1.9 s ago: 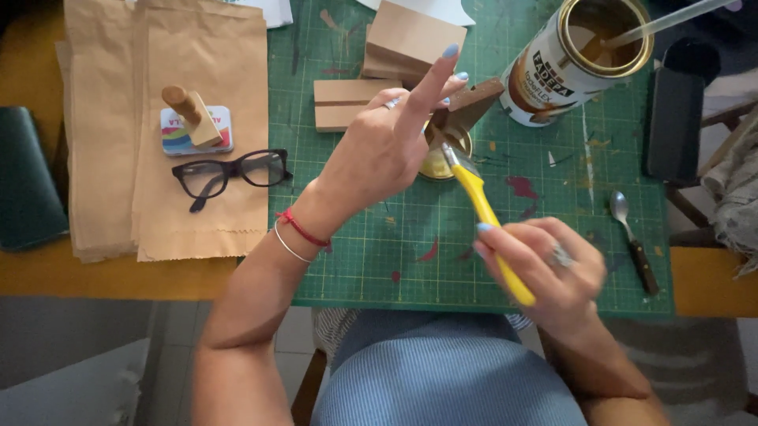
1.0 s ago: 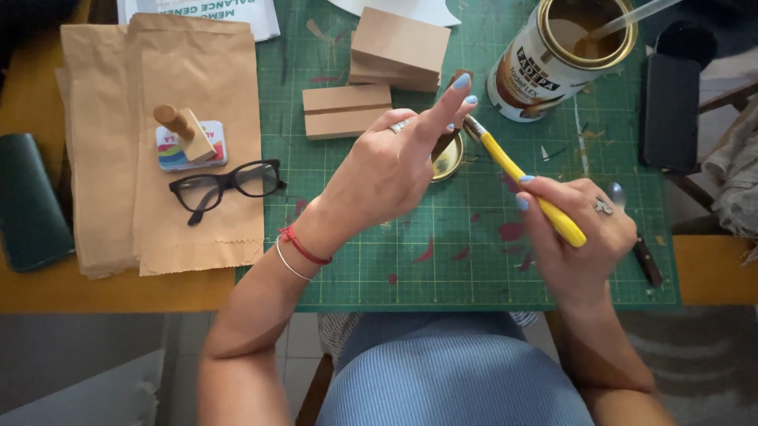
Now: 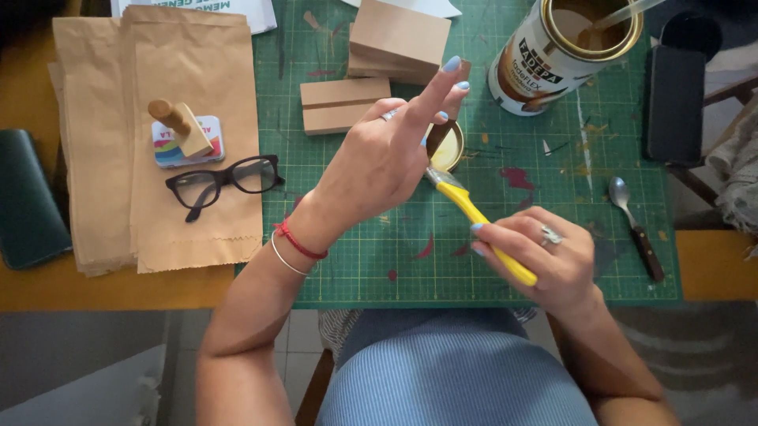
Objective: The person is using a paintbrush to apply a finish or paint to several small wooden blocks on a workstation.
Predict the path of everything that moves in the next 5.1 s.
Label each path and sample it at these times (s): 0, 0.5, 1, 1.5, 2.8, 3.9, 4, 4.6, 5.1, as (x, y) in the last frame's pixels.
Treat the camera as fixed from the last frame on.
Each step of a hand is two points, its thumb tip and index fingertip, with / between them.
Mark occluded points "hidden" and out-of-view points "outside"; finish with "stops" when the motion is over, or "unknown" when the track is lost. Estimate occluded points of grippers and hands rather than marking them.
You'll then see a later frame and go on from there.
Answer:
yellow-handled paintbrush: (469, 211) (465, 192) (468, 193) (480, 215) (561, 128) (527, 143) (527, 144) (706, 50) (700, 49)
left hand: (418, 130)/(443, 78) (440, 126)/(445, 72) (434, 124)/(444, 73) (414, 130)/(444, 70) (410, 133)/(443, 73) (407, 119)/(437, 105) (412, 120)/(439, 107) (410, 126)/(442, 106) (411, 127)/(438, 112)
right hand: (474, 238)/(477, 227) (474, 212)/(472, 199) (480, 211)/(477, 198) (481, 248)/(484, 237) (585, 182)/(588, 168) (545, 179)/(550, 168) (547, 180)/(551, 170) (757, 53)/(750, 52) (749, 52)/(746, 49)

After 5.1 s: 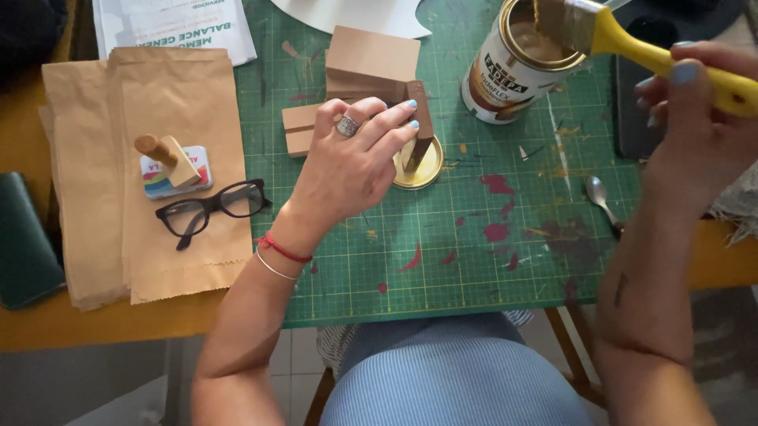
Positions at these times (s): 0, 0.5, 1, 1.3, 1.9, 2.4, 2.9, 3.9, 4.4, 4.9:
yellow-handled paintbrush: (646, 57) (611, 94) (564, 196) (524, 181) (522, 174) (528, 185) (522, 197) (564, 199) (626, 64) (654, 48)
right hand: (689, 58)/(686, 55) (640, 137)/(647, 121) (616, 227)/(619, 223) (577, 203)/(570, 195) (573, 191)/(564, 185) (577, 201)/(566, 195) (560, 210)/(554, 209) (602, 220)/(601, 219) (670, 66)/(662, 61) (712, 78)/(706, 61)

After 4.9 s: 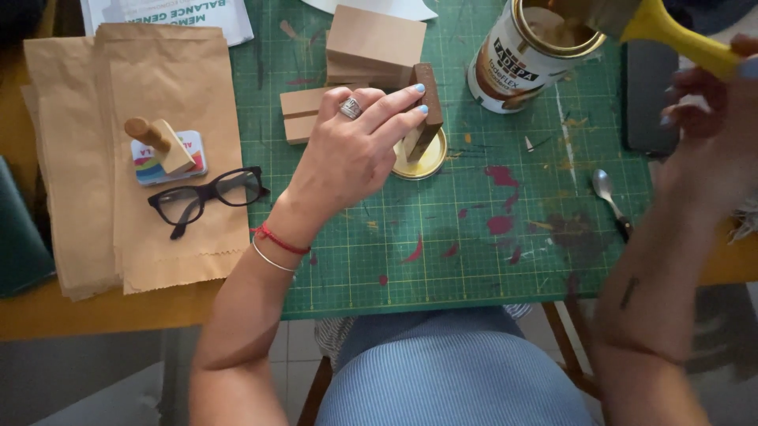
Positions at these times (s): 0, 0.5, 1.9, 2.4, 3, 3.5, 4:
yellow-handled paintbrush: (673, 35) (621, 87) (523, 197) (526, 197) (502, 215) (473, 202) (480, 198)
left hand: (381, 136)/(419, 112) (382, 136)/(419, 112) (380, 136)/(418, 115) (378, 133)/(417, 116) (389, 125)/(419, 113) (393, 124)/(421, 112) (385, 127)/(422, 112)
right hand: (733, 68)/(727, 50) (616, 132)/(634, 128) (552, 232)/(551, 226) (554, 234)/(555, 227) (542, 252)/(520, 232) (497, 224)/(477, 214) (500, 218)/(479, 208)

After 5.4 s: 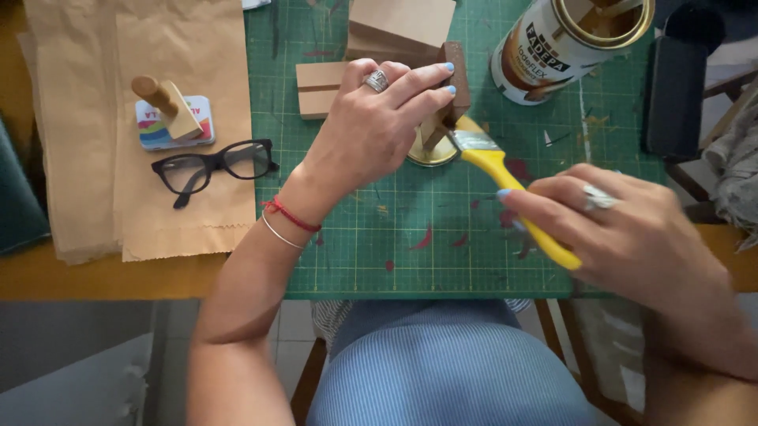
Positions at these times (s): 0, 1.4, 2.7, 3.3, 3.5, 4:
yellow-handled paintbrush: (507, 182) (576, 180) (657, 67) (542, 169) (481, 192) (477, 192)
dark-stained grooved wooden block: (449, 93) (447, 94) (458, 109) (454, 96) (448, 95) (447, 97)
left hand: (407, 108)/(445, 93) (394, 116)/(440, 57) (430, 102)/(468, 90) (410, 92)/(459, 54) (395, 96)/(446, 51) (403, 96)/(449, 58)
right hand: (528, 209)/(507, 194) (611, 244)/(592, 203) (743, 48)/(749, 47) (581, 193)/(576, 180) (504, 220)/(491, 212) (496, 216)/(480, 212)

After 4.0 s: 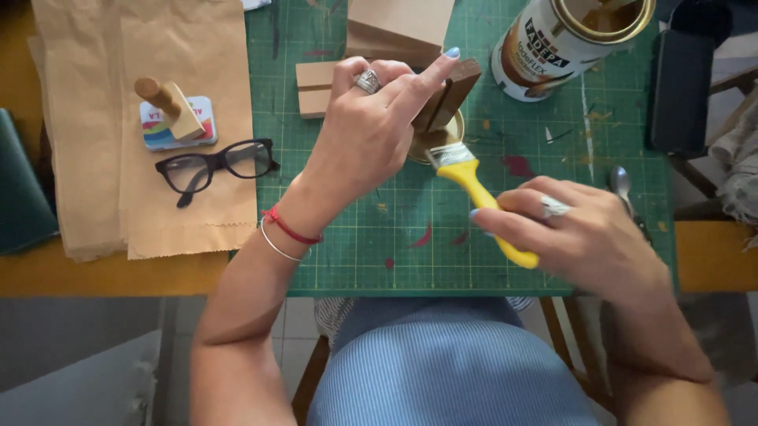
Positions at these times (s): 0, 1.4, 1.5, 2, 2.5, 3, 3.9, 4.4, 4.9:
yellow-handled paintbrush: (476, 192) (498, 171) (523, 176) (508, 177) (497, 175) (503, 170) (530, 143) (491, 157) (484, 177)
dark-stained grooved wooden block: (445, 96) (441, 92) (439, 92) (439, 93) (438, 92) (440, 93) (426, 91) (426, 85) (429, 84)
left hand: (402, 95)/(447, 57) (393, 95)/(443, 53) (394, 94)/(444, 53) (384, 99)/(429, 52) (381, 102)/(428, 49) (381, 104)/(431, 52) (372, 93)/(411, 36) stops
right hand: (495, 215)/(479, 211) (502, 203)/(496, 192) (536, 216)/(534, 202) (525, 198)/(532, 186) (513, 195)/(519, 184) (517, 192)/(524, 179) (562, 194)/(575, 184) (506, 195)/(516, 184) (502, 203)/(503, 193)

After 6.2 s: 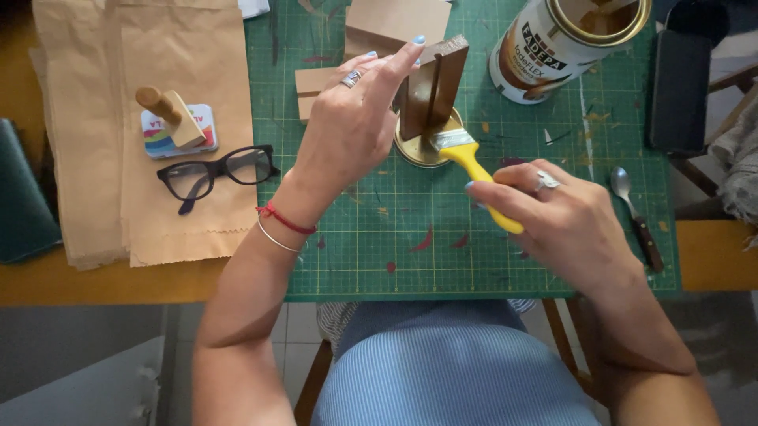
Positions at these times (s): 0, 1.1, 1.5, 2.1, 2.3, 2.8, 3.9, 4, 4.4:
yellow-handled paintbrush: (476, 173) (549, 162) (535, 169) (524, 159) (525, 159) (526, 158) (532, 158) (543, 173) (543, 169)
dark-stained grooved wooden block: (431, 89) (435, 104) (434, 110) (432, 106) (434, 105) (436, 105) stops
left hand: (373, 99)/(413, 47) (381, 105)/(417, 49) (381, 108)/(417, 45) (406, 89)/(410, 61) (416, 98)/(413, 69) (417, 95)/(416, 77) (417, 97)/(414, 84) stops
right hand: (515, 192)/(478, 191) (578, 211)/(562, 204) (562, 217)/(545, 207) (554, 202)/(532, 197) (563, 201)/(533, 199) (562, 203)/(533, 197) (565, 209)/(544, 197) (581, 221)/(554, 208) (578, 216)/(553, 206)

